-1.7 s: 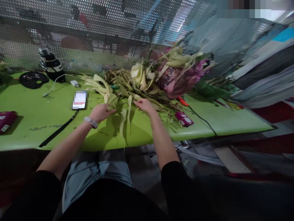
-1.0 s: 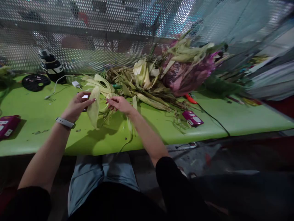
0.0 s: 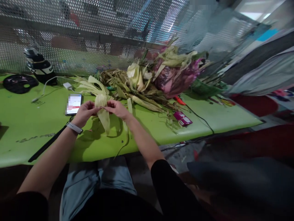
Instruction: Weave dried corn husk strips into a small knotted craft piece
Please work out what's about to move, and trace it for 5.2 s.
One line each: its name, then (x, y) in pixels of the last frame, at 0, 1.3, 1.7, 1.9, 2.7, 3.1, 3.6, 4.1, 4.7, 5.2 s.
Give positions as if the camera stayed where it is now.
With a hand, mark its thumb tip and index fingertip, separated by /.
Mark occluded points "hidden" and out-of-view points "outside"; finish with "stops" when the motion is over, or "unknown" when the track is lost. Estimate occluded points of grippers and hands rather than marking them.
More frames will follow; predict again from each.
wide pale corn husk: (103, 112) (102, 113) (102, 114) (102, 114) (102, 105) (103, 105) (103, 106) (99, 109) (94, 113) (97, 112)
left hand: (102, 110)/(96, 108) (102, 111)/(101, 110) (102, 111)/(101, 111) (103, 111)/(102, 111) (100, 111)/(98, 113) (99, 111)/(98, 115) (99, 108)/(98, 110) unknown
right hand: (102, 109)/(105, 107) (101, 111)/(105, 110) (101, 112)/(105, 112) (101, 112)/(105, 112) (101, 111)/(107, 112) (101, 110)/(106, 112) (109, 105)/(110, 106) (127, 94)/(128, 96) (93, 117)/(93, 103) (92, 111)/(95, 96)

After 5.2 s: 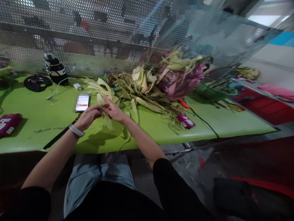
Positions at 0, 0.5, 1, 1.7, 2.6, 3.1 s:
wide pale corn husk: (104, 109) (107, 109) (106, 108) (104, 102) (104, 102) (109, 104)
left hand: (102, 112)/(106, 108) (103, 107)/(105, 106) (104, 106)/(105, 107) (100, 103)/(101, 103) (103, 106)/(100, 102) (109, 113)/(108, 110)
right hand: (99, 108)/(103, 95) (104, 103)/(107, 96) (104, 107)/(108, 97) (105, 106)/(107, 96) (104, 110)/(106, 98) (105, 105)/(110, 106)

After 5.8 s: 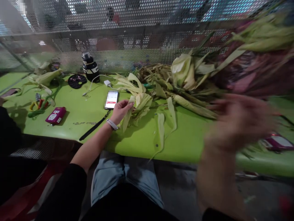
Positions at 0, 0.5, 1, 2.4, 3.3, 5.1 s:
wide pale corn husk: (128, 113) (127, 111) (130, 111) (130, 107) (128, 105) (121, 103)
long thin corn husk strip: (161, 128) (162, 129) (132, 114) hidden hidden hidden
left hand: (134, 104)/(132, 105) (133, 101)/(131, 100) (132, 103)/(131, 101) (130, 100)/(128, 100) (128, 99)/(126, 99) (117, 94)/(119, 99)

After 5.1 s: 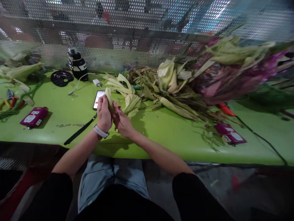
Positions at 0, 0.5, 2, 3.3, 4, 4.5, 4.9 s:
wide pale corn husk: (111, 104) (106, 115) (109, 117) stops
black-handled scissors: hidden hidden hidden (116, 91) (112, 89) (122, 90) (112, 92)
left hand: (107, 95)/(109, 101) (99, 94)/(100, 99) (115, 107)/(114, 105) (101, 88)/(102, 89) (98, 89)/(101, 90) stops
right hand: (110, 115)/(109, 111) (109, 126)/(110, 132) (130, 60)/(130, 62) (120, 89)/(120, 89) (119, 89)/(117, 84) (122, 92)/(124, 94) (111, 89)/(115, 97)

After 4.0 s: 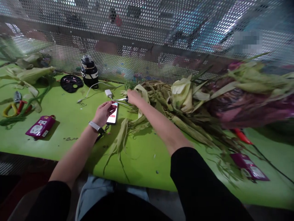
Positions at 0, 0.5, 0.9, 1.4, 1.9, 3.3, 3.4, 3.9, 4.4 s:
wide pale corn husk: (121, 135) (121, 135) (121, 135) (121, 135) (121, 135) (125, 130) (125, 130) (121, 123) (123, 120)
black-handled scissors: (123, 99) (136, 105) (126, 107) (129, 105) hidden (134, 111) stops
left hand: (112, 102)/(114, 103) (111, 102)/(114, 103) (113, 104)/(115, 105) (114, 104)/(116, 105) (126, 119)/(125, 122) (125, 124)/(121, 123) (125, 119)/(122, 121) (125, 109)/(123, 109) (124, 107)/(123, 105)
right hand: (130, 101)/(128, 95) (136, 108)/(138, 109) (125, 104)/(129, 112) (127, 107)/(133, 107) (128, 110)/(126, 109) (125, 124)/(129, 124) (126, 122)/(131, 123) (128, 125)/(129, 124) (124, 135)/(128, 133)

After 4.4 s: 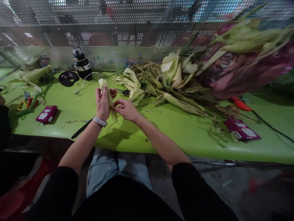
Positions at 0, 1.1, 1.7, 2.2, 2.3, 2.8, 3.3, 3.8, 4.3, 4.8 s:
wide pale corn husk: (108, 98) (106, 93) (104, 95) (104, 101) (107, 102) (123, 104) (119, 106) (115, 104) (113, 102) (114, 102)
left hand: (107, 86)/(107, 86) (102, 85)/(105, 86) (100, 82)/(102, 86) (95, 83)/(97, 86) (100, 86)/(102, 88) (122, 102)/(122, 108) (119, 109)/(120, 111) (114, 105)/(115, 107) (112, 102)/(113, 106) (110, 104)/(111, 105)
right hand: (108, 108)/(115, 109) (110, 106)/(117, 107) (107, 109)/(112, 113) (108, 113)/(110, 119) (111, 116)/(112, 121) (123, 108)/(122, 111) (118, 113)/(120, 116) (118, 109)/(123, 113) (118, 107)/(113, 102) (114, 104)/(112, 103)

